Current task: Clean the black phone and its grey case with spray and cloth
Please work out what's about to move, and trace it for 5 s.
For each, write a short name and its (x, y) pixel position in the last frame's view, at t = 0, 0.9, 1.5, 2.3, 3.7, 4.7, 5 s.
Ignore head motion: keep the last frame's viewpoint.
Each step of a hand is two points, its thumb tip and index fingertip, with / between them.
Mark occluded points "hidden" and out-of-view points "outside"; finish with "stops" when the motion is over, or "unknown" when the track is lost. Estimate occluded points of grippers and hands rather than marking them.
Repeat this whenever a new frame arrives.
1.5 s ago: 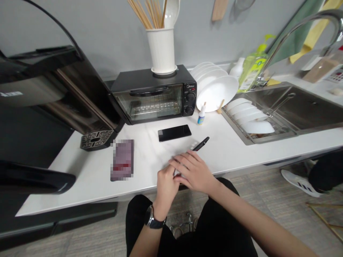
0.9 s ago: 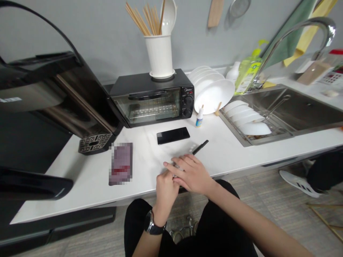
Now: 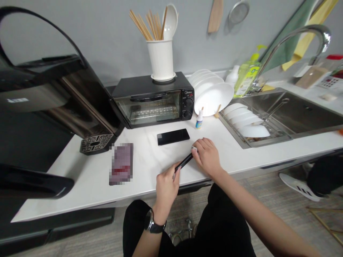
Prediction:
grey phone case with black rim: (188, 158) (190, 155) (189, 156) (187, 158) (188, 158) (190, 151) (193, 153)
small grey cleaning cloth: (193, 148) (171, 159) (174, 158) (191, 151) (196, 148) stops
left hand: (179, 168)/(181, 163) (173, 171)/(178, 176) unknown
right hand: (191, 148)/(190, 148) (169, 190)/(165, 165) (163, 201)/(163, 169) (188, 160)/(189, 148) (192, 153)/(194, 141) (199, 143)/(188, 129) (200, 141)/(188, 134)

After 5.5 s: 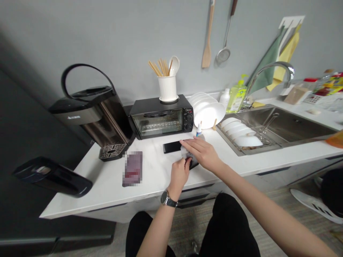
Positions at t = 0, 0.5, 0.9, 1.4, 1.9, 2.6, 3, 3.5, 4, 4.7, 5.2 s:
small grey cleaning cloth: (188, 152) (198, 148) (183, 157) (187, 152) (190, 150) (191, 150) (186, 153) (181, 152) (187, 149) (185, 150) (187, 147)
left hand: (187, 160)/(189, 164) (189, 160)/(190, 159) (187, 161)/(188, 166) (186, 160)/(189, 162) (186, 161)/(189, 161) (186, 161)/(189, 162) (185, 162)/(188, 165) (183, 163)/(187, 165) (186, 160)/(188, 157) stops
right hand: (190, 151)/(178, 144) (203, 144)/(195, 136) (187, 155)/(176, 148) (184, 153)/(183, 149) (186, 151)/(190, 144) (186, 152)/(190, 146) (185, 154)/(182, 152) (183, 150)/(179, 153) (185, 150)/(189, 145) (183, 151)/(186, 148) (184, 149)/(190, 143)

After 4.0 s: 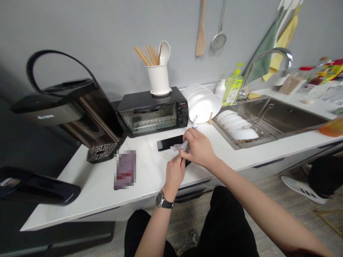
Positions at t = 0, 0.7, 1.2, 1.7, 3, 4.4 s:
small grey cleaning cloth: (182, 147) (180, 148) (183, 144) (183, 145) (182, 168) (199, 150)
left hand: (182, 158)/(184, 154) (181, 158)/(184, 159) (183, 157)/(185, 156) (183, 156)/(185, 157) (182, 171)/(186, 172) (186, 169)/(189, 166)
right hand: (180, 148)/(184, 142) (178, 149)/(181, 145) (179, 146)/(186, 140) (181, 146)/(184, 143) (181, 172)/(178, 162) (203, 149)/(199, 152)

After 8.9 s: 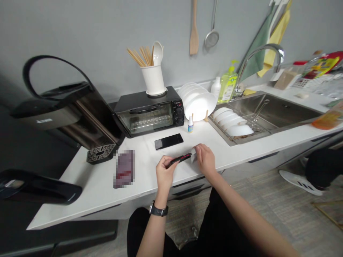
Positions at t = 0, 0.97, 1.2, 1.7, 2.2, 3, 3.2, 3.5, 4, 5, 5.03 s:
grey phone case with black rim: (180, 158) (184, 151) (184, 150) hidden hidden (183, 154) (180, 155) (182, 160) stops
small grey cleaning cloth: (193, 154) (178, 151) (180, 148) (179, 147) (175, 151) (182, 146) (177, 146) (176, 156) (174, 153) (179, 146) (179, 147)
right hand: (196, 147)/(193, 154) (170, 154)/(171, 148) (175, 147)/(179, 146) (170, 149)/(177, 143) (173, 153)/(169, 145) (178, 143)/(177, 145) (173, 143)/(176, 145) (175, 160)/(168, 149) (173, 155)/(171, 153) (172, 150)/(183, 143) (172, 150)/(184, 143)

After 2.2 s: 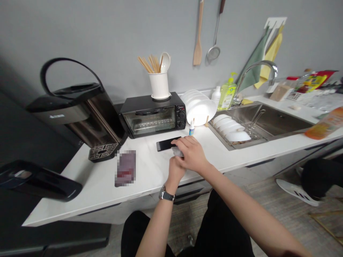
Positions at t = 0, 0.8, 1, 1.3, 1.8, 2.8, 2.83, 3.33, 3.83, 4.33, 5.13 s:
grey phone case with black rim: hidden (183, 156) (181, 157) (183, 162) (184, 161) (185, 159) (185, 160) (186, 160) (187, 162) (188, 164) (183, 160)
small grey cleaning cloth: (177, 151) (185, 146) (180, 146) (179, 156) (177, 153) (182, 147) (182, 147) (184, 150) (174, 156) (172, 146) (207, 144)
left hand: (183, 159)/(187, 157) (185, 157)/(187, 162) (184, 157)/(187, 160) (184, 160)/(187, 162) (183, 162)/(186, 165) (184, 158)/(186, 159) (184, 158)/(186, 159) (185, 156)/(187, 156) (183, 159)/(185, 157) (184, 157)/(185, 163) (182, 156)/(172, 147)
right hand: (175, 153)/(173, 145) (181, 143)/(180, 146) (176, 144)/(179, 146) (178, 159)/(172, 148) (175, 155)/(174, 153) (175, 150)/(186, 144) (175, 150)/(186, 145) (178, 152)/(185, 146) (173, 154)/(169, 151) (171, 148)/(175, 146) (212, 137)/(202, 139)

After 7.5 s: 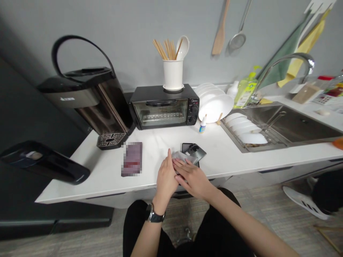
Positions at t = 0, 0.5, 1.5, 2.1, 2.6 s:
small grey cleaning cloth: (181, 157) (192, 150) (189, 154) (191, 150) (193, 159)
left hand: (176, 170)/(170, 149) (186, 170)/(181, 157) (180, 169)/(179, 162) (187, 170)/(181, 159) (185, 170)/(180, 158)
right hand: (177, 177)/(171, 164) (191, 158)/(192, 145) (174, 174)/(176, 155) (186, 159)/(188, 147) (191, 173)/(188, 161)

